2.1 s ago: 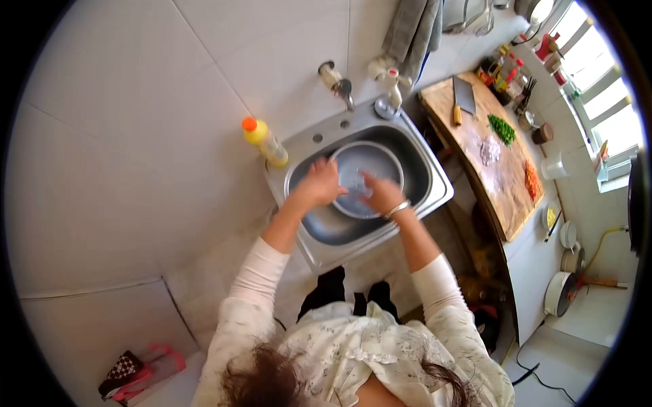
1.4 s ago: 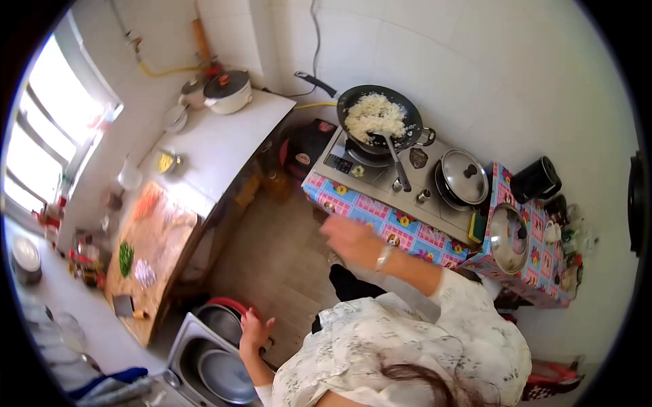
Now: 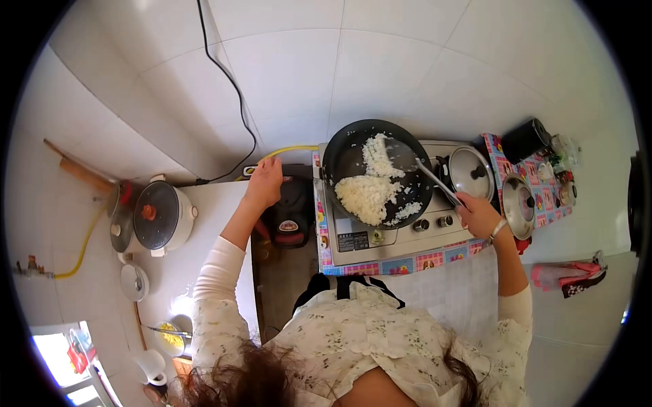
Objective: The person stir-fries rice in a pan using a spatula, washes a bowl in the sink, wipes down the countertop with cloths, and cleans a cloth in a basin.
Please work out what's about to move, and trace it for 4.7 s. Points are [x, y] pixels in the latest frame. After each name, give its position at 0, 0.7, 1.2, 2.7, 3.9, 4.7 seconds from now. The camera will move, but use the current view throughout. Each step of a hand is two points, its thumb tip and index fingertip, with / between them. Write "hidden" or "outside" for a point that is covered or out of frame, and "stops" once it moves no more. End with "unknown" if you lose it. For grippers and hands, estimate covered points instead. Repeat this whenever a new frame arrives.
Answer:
metal spatula: [428, 173] [391, 153] [423, 185] [413, 193] [433, 204] [442, 193]
left hand: [274, 182]/[277, 163] [276, 173]/[284, 165] [275, 174]/[282, 170] [280, 177]/[280, 170] [276, 184]/[281, 180] [277, 177]/[281, 168]
right hand: [460, 208]/[454, 197] [424, 180]/[416, 171] [474, 219]/[459, 203] [442, 226]/[437, 214] [465, 230]/[452, 216] [490, 202]/[473, 198]

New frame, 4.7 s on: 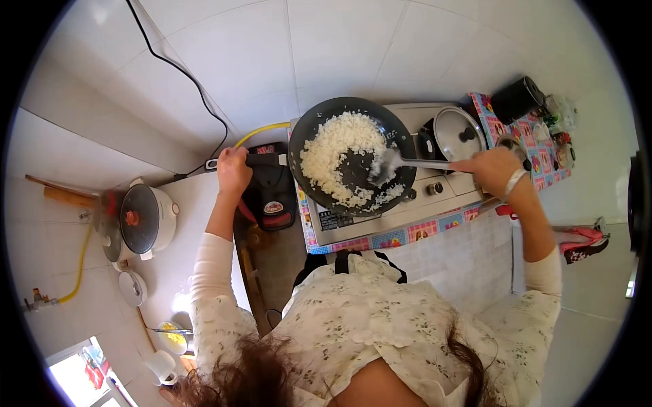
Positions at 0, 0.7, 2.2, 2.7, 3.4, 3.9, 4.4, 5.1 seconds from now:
metal spatula: [420, 164] [385, 164] [423, 130] [380, 120] [381, 134] [411, 170] [396, 142] [373, 133]
right hand: [478, 171]/[457, 167] [432, 192]/[413, 173] [465, 138]/[469, 141] [424, 119]/[438, 117] [418, 146]/[431, 143] [441, 168]/[456, 169] [439, 155]/[450, 152] [429, 128]/[414, 122]

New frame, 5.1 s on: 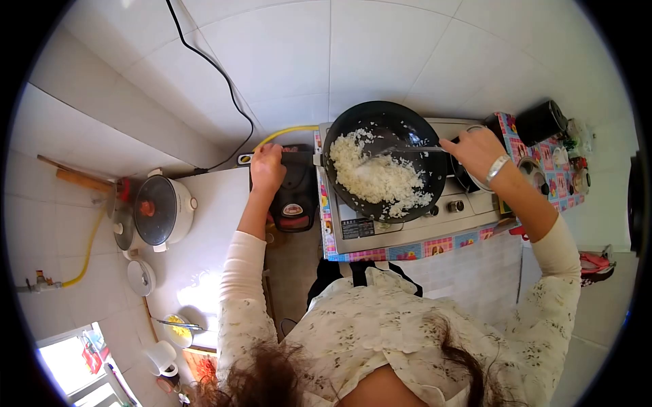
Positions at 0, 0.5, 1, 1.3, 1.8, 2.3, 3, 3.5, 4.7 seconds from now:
metal spatula: [410, 150] [391, 138] [399, 134] [428, 171] [433, 172] [443, 179] [438, 141] [423, 152] [430, 144]
right hand: [464, 150]/[451, 143] [440, 149]/[422, 140] [447, 153]/[428, 142] [478, 187]/[464, 180] [480, 191]/[465, 179] [485, 214]/[476, 193] [470, 146]/[471, 150] [463, 167]/[453, 161] [472, 146]/[464, 141]

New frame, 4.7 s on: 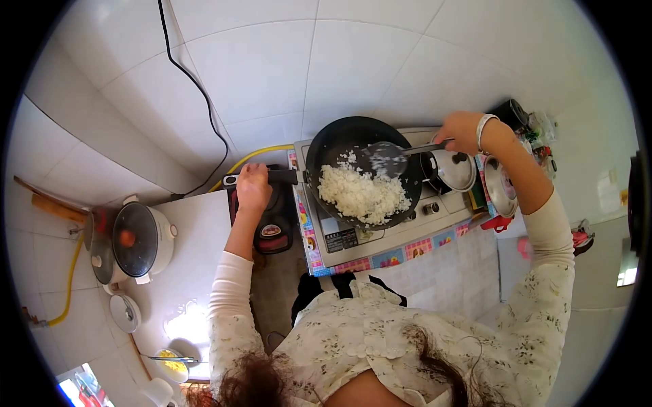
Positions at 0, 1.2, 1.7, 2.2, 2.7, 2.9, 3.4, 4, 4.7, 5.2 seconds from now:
metal spatula: [411, 152] [425, 155] [412, 177] [436, 182] [423, 183] [428, 203] [407, 174] [401, 164] [400, 190] [411, 180]
right hand: [449, 149]/[441, 146] [464, 153]/[454, 145] [445, 161]/[440, 159] [464, 160]/[458, 158] [462, 181]/[448, 178] [465, 188]/[451, 187] [439, 181]/[426, 180] [426, 168]/[418, 172] [422, 214]/[420, 204] [451, 202]/[447, 186]

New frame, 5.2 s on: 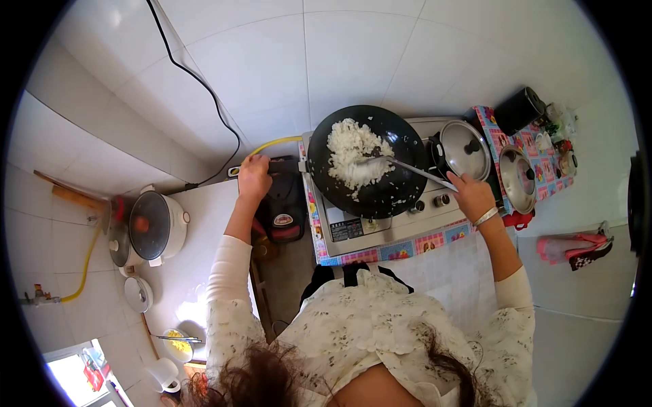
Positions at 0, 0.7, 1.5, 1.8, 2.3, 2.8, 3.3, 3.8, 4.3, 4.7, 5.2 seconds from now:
metal spatula: [410, 168] [422, 172] [423, 172] [409, 167] [410, 159] [428, 177] [400, 148] [423, 192] [401, 171] [389, 160] [433, 176]
left hand: [262, 170]/[268, 161] [263, 171]/[268, 161] [265, 169]/[267, 163] [264, 171]/[268, 162] [262, 170]/[267, 161] [263, 170]/[268, 161] [261, 161]/[262, 156] [262, 163]/[262, 158] [258, 166]/[257, 153] [240, 170]/[225, 152] [226, 153]/[238, 154]
right hand: [453, 191]/[449, 174] [475, 185]/[458, 177] [478, 182]/[462, 179] [460, 178]/[443, 171] [458, 173]/[439, 162] [483, 188]/[463, 179] [445, 170]/[433, 161] [474, 195]/[458, 189] [450, 187]/[435, 178] [444, 177]/[427, 168] [483, 185]/[470, 179]

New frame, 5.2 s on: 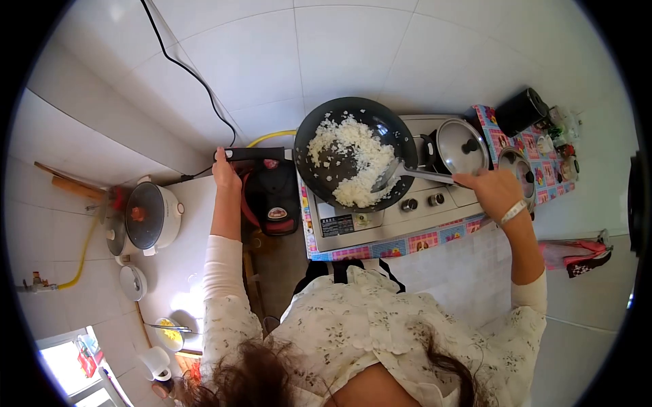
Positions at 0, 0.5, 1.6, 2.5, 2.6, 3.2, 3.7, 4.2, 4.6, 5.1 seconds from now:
metal spatula: [421, 174] [378, 136] [389, 162] [425, 177] [414, 178] [427, 176] [401, 136] [348, 152] [417, 175] [389, 136]
right hand: [474, 185]/[460, 178] [430, 156]/[412, 145] [443, 173]/[426, 165] [480, 185]/[462, 178] [469, 184]/[453, 176] [462, 201]/[452, 183] [430, 151]/[423, 146] [405, 168]/[382, 156] [475, 187]/[452, 178] [432, 168]/[420, 152]

